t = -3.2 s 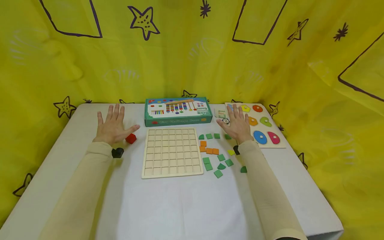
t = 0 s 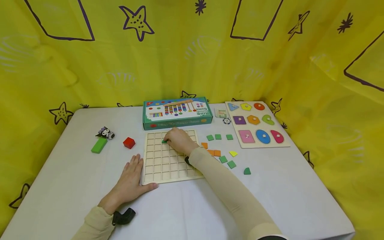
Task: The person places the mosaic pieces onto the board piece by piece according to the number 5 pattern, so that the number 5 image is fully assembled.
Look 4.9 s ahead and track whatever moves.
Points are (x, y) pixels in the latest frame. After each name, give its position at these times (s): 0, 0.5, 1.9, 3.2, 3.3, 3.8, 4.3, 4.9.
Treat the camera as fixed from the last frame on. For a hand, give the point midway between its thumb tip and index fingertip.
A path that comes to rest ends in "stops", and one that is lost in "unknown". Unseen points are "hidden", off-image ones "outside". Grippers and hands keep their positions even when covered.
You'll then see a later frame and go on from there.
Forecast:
green square tile: (210, 137) hidden (173, 140) stops
green square tile: (218, 137) (218, 137) (218, 137) (218, 137) (218, 137) (217, 135) (198, 131) (178, 138)
right hand: (168, 141) (197, 131) (177, 140) (219, 133) (221, 135) (220, 135) (201, 132) (181, 139)

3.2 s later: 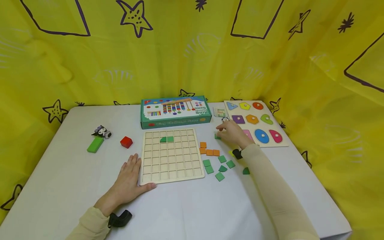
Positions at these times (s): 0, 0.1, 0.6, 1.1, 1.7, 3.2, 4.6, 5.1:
green square tile: (217, 136) (217, 136) (216, 135) (197, 130) (177, 137) stops
green square tile: (229, 136) (229, 136) (229, 136) (229, 136) (229, 136) (228, 136) (186, 135) (183, 137)
right hand: (218, 132) (220, 134) (219, 135) (200, 131) (180, 138) (230, 134) (189, 137) (186, 138)

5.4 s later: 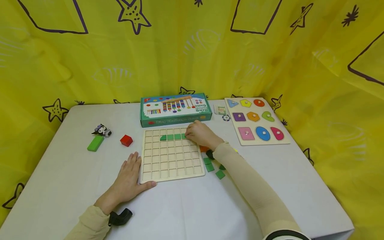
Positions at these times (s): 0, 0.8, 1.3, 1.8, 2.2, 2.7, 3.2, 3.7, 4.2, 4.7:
orange square tile: hidden (203, 143) (203, 138) (173, 140) (163, 144) stops
orange square tile: (203, 149) (203, 149) (203, 149) (203, 149) (203, 149) (203, 149) (203, 149) (203, 147) (195, 139) (169, 147)
right hand: (189, 137) (207, 143) (206, 138) (176, 142) (166, 145) (167, 145) (200, 141) (204, 148) (197, 140) (171, 149)

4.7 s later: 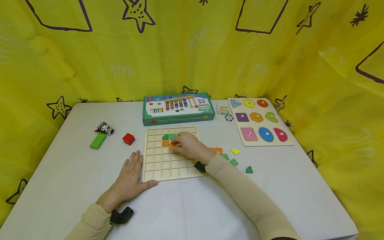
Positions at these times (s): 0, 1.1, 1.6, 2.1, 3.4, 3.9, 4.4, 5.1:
orange square tile: (213, 149) (213, 149) (213, 149) (212, 150) (172, 149) stops
orange square tile: (219, 151) (219, 151) (219, 151) (219, 151) (219, 151) (219, 151) (218, 150) (205, 143)
right hand: (173, 148) (173, 149) (213, 146) (214, 152) (176, 152) (195, 145) (222, 150) (206, 145)

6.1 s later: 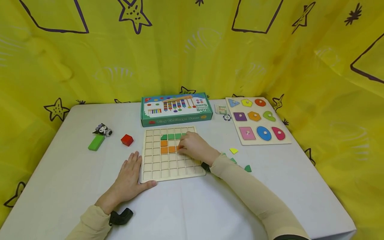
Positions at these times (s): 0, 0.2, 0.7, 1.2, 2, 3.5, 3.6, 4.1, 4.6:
yellow quarter-circle tile: (234, 151) (234, 151) (234, 151) (233, 150) (187, 146) stops
green square tile: (223, 157) (223, 157) (223, 157) (223, 157) hidden (223, 156) (223, 156) (192, 154) (187, 155)
right hand: (182, 151) (197, 145) (234, 150) (236, 152) (190, 147) (226, 157) (225, 157) (197, 156) (192, 157)

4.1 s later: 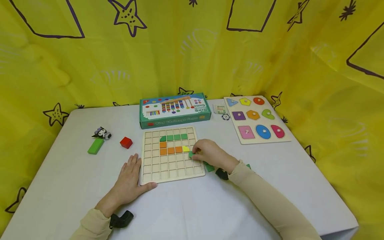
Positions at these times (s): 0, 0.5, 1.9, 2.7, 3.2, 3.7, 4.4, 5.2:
green square tile: hidden hidden (209, 159) (187, 163) stops
green quarter-circle tile: (248, 167) (248, 167) (248, 167) (248, 167) (248, 167) (247, 168) (242, 172) (201, 170)
right hand: (195, 156) (191, 157) (212, 161) (191, 166) (220, 158) (250, 168) (245, 174) (205, 171)

